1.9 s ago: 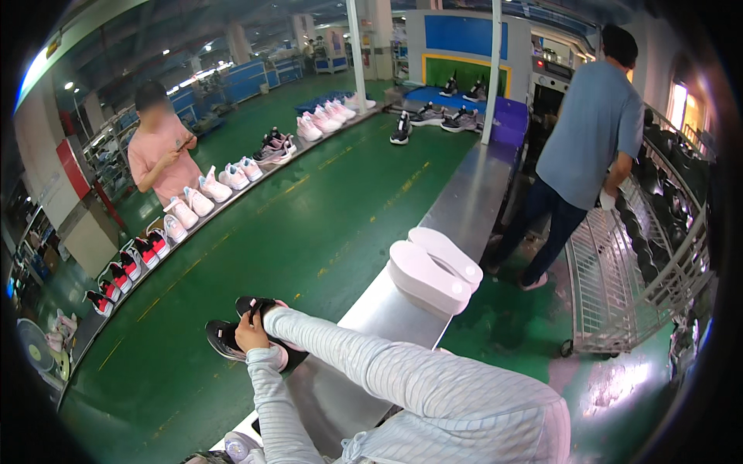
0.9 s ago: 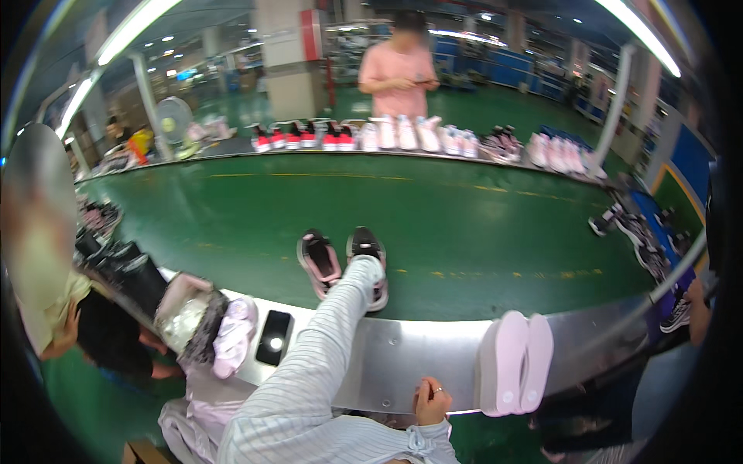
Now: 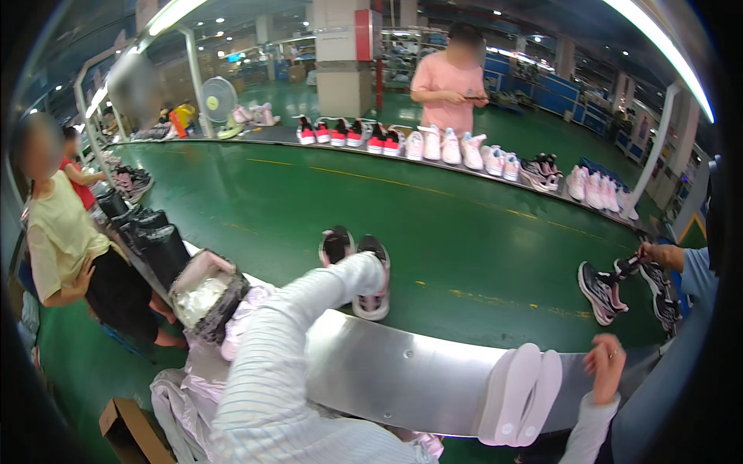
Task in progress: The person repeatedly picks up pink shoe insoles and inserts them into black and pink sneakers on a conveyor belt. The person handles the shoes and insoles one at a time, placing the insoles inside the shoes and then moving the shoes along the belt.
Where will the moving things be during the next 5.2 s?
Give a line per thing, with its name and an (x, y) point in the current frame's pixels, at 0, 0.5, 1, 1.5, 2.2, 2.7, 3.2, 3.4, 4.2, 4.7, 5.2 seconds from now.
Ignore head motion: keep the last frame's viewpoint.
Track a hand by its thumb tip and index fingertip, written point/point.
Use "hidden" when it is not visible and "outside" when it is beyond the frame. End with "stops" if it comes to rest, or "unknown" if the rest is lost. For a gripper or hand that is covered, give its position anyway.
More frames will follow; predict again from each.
black and pink sneaker: (373, 276) (346, 251) stops
black and pink sneaker: (600, 292) (600, 292) (596, 288) (504, 296) (447, 296) (446, 293) (438, 284) (437, 276) (445, 290) (430, 287) (421, 284)
pink insole: (517, 392) (517, 392) (517, 392) (517, 392) (528, 392) (454, 293) hidden hidden hidden hidden hidden
left hand: (339, 254)/(352, 248) (375, 344)/(380, 334) (388, 334)/(391, 326) (477, 333)/(488, 310) (451, 308)/(449, 285) (448, 268)/(445, 263) (436, 278)/(437, 267) (435, 278)/(437, 268) (435, 268)/(437, 259) (438, 253)/(435, 266) (414, 264)/(416, 273)

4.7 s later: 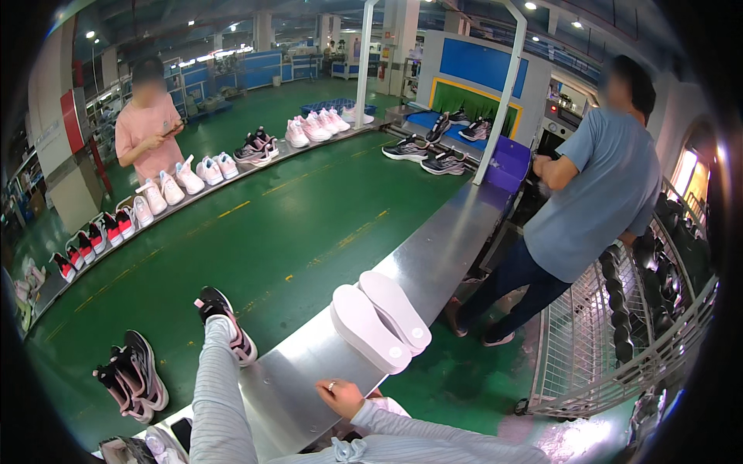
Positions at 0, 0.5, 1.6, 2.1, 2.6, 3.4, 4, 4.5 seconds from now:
black and pink sneaker: (228, 325) (225, 327) (214, 325) (208, 332) (206, 332) (183, 338) stops
black and pink sneaker: hidden (404, 190) (392, 195) (389, 194) (253, 283) (246, 306) stops
pink insole: (396, 310) (396, 310) (396, 310) (396, 310) (396, 310) (392, 289) (404, 297) (262, 307)
left hand: (210, 294)/(220, 304) (204, 317)/(213, 322) (190, 320)/(198, 322) (206, 339)/(199, 338) (202, 322)/(183, 316) (177, 328)/(178, 336) unknown
right hand: (326, 387)/(319, 386) (319, 393)/(312, 386) (397, 199)/(399, 193) (391, 205)/(395, 198) (254, 326)/(246, 310) (397, 305)/(409, 275) (405, 296)/(416, 271) (265, 304)/(262, 304)

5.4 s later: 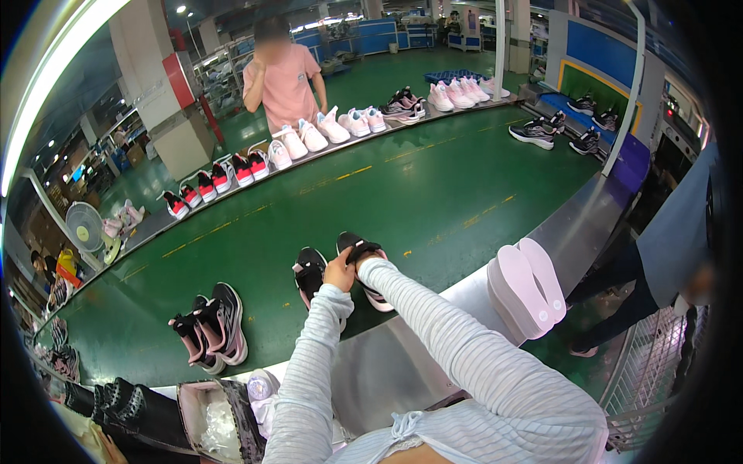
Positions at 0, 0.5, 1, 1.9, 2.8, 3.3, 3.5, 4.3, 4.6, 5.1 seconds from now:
black and pink sneaker: (311, 276) (311, 276) (311, 276) (311, 276) (300, 289) (295, 290) (295, 293) (288, 308) stops
black and pink sneaker: (365, 267) (377, 268) (355, 272) (334, 286) (332, 280) (329, 280) (331, 280) (322, 289) stops
black and pink sneaker: hidden hidden (676, 191) (676, 191) (503, 164) (490, 167) (464, 197) (411, 251) (411, 251) (404, 252)
pink insole: (525, 288) (525, 288) (525, 288) (525, 288) (525, 288) (525, 288) (525, 288) (522, 277) (528, 267) (433, 242)
left hand: (351, 262)/(349, 245) (358, 262)/(350, 249) (352, 278)/(348, 276) (328, 302)/(328, 302) (305, 273)/(308, 274) (302, 282)/(307, 283) (306, 280)/(310, 282) (201, 409)/(200, 416) (229, 376)/(214, 370) (392, 229)/(385, 227)
right hand: (355, 271)/(356, 262) (369, 288)/(369, 280) unknown

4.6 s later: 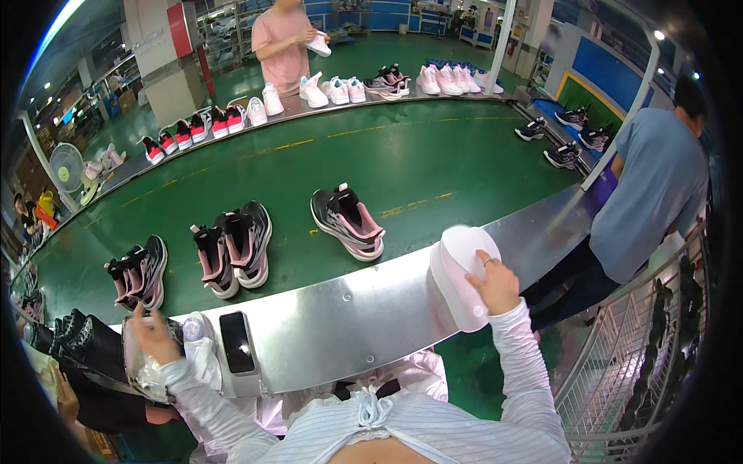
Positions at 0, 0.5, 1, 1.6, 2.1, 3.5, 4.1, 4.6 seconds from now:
black and pink sneaker: (347, 224) (347, 223) (336, 221) (330, 222) (334, 227) (323, 230) (314, 222) (282, 220)
black and pink sneaker: (606, 155) (606, 155) (606, 155) (606, 155) (606, 155) (494, 172) (374, 200) (352, 217)
pink insole: (468, 264) (367, 217) hidden hidden hidden hidden hidden hidden
left hand: (157, 313)/(146, 306) (340, 198)/(334, 196) (334, 212)/(331, 201) (328, 214)/(326, 203) (327, 211)/(319, 201) (318, 269)/(310, 272) (288, 207)/(294, 209) (221, 256)/(220, 264)
right hand: (469, 278)/(480, 254) (385, 222)/(390, 220) (336, 218)/(341, 222) (325, 219)/(330, 222) (356, 251)/(353, 246) (507, 188)/(511, 176) (378, 236)/(369, 218) (493, 258)/(506, 235)

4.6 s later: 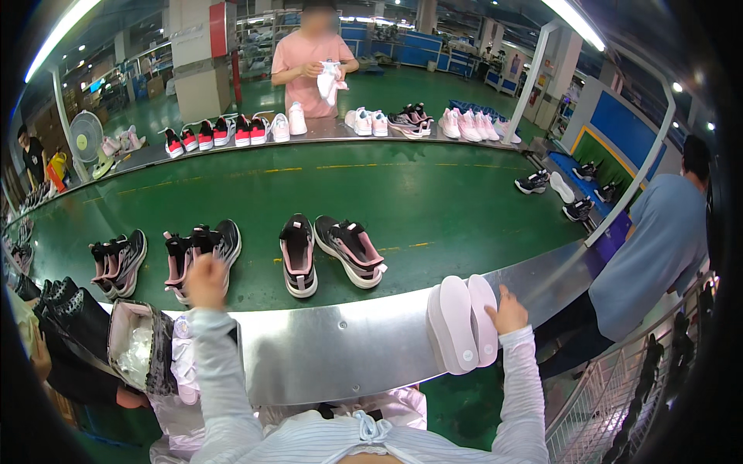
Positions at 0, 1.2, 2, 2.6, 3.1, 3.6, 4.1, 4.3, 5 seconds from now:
black and pink sneaker: (298, 255) (298, 255) (298, 255) (298, 255) (298, 255) (298, 255) (253, 247) (256, 236) (254, 233)
black and pink sneaker: (349, 249) (344, 256) (326, 251) (332, 258) (312, 261) (304, 261) (277, 252) (287, 250) (281, 248)
pink insole: (484, 319) (377, 260) hidden hidden hidden hidden hidden hidden hidden
left hand: (215, 266)/(212, 272) (336, 232)/(329, 234) (323, 238)/(319, 236) (324, 242)/(321, 236) (311, 252)/(308, 252) (290, 272)/(291, 273) (257, 259)/(253, 252) (266, 232)/(270, 235) (255, 243)/(264, 243)
right hand: (485, 306)/(501, 285) (375, 258)/(375, 266) (320, 255)/(329, 255) (358, 310)/(355, 304) (371, 354)/(371, 350) (372, 354)/(373, 349) (472, 302)/(467, 297) (527, 210)/(522, 209) (509, 230)/(515, 218)

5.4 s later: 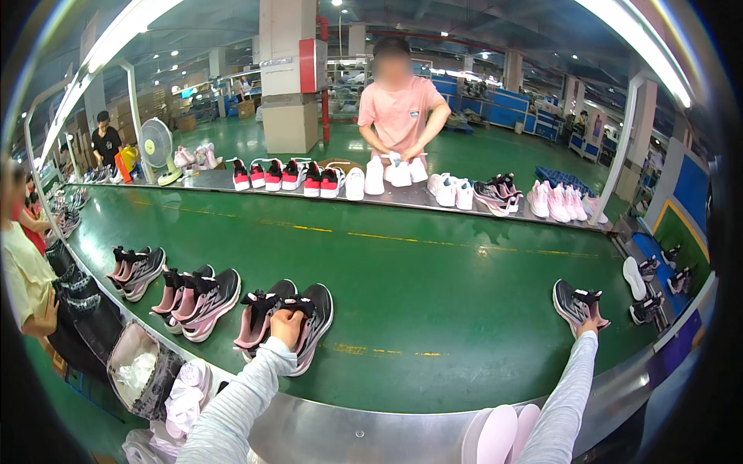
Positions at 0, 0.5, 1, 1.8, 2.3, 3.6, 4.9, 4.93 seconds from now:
black and pink sneaker: (262, 318) (255, 317) (239, 325) stops
black and pink sneaker: (309, 327) (302, 326) (277, 333) stops
black and pink sneaker: (578, 307) (515, 332) (424, 360) (424, 360) (418, 353) (408, 372) (375, 351) (370, 350)
black and pink sneaker: (614, 282) (614, 282) (614, 282) (614, 282) (614, 282) (614, 282) (573, 312) (573, 311)
pink insole: (497, 436) (497, 436) (497, 436) (494, 437) (450, 376) hidden hidden hidden
left hand: (299, 312)/(302, 315) (300, 307)/(298, 310) (224, 306)/(224, 311) (249, 350)/(252, 338) (431, 325)/(425, 320) (405, 334)/(405, 326) (369, 371)/(359, 370) (364, 370)/(355, 369)
right hand: (581, 328)/(585, 322) (511, 338)/(511, 331) (489, 423)/(498, 394) (480, 456)/(512, 429) (461, 406)/(464, 399) (418, 389)/(420, 378) (583, 336)/(591, 319) (582, 334)/(590, 317)

